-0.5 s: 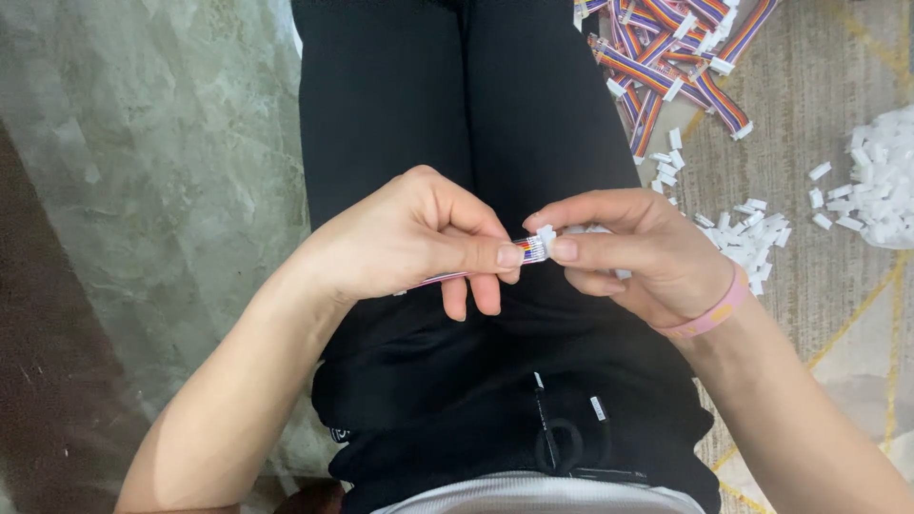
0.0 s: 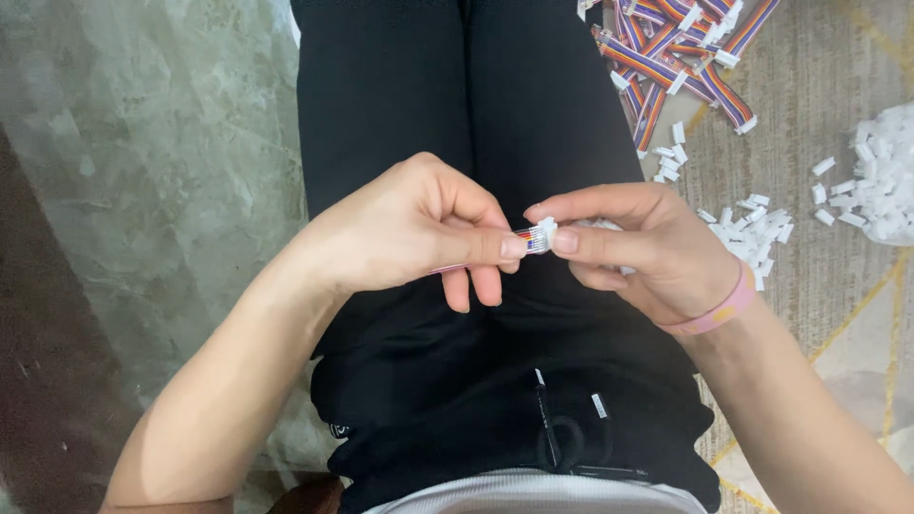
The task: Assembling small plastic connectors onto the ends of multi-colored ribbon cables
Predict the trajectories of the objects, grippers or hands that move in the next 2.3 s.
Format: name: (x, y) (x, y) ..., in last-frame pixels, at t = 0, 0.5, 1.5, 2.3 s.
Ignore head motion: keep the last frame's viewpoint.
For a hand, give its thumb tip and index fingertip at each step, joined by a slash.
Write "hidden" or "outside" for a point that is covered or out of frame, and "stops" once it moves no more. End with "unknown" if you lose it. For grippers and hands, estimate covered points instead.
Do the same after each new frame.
multi-colored ribbon cable: (524, 241) (519, 238) (517, 227) (508, 228)
small white plastic connector: (546, 233) (542, 235) (531, 226) (520, 227)
handful of white connectors: (600, 227) (604, 227) (587, 229) (575, 231)
left hand: (518, 251)/(511, 273) (518, 252)/(510, 271) (506, 241)/(498, 276) (492, 231)/(469, 266)
right hand: (567, 244)/(543, 216) (563, 243)/(540, 222) (538, 238)/(533, 223) (526, 236)/(517, 225)

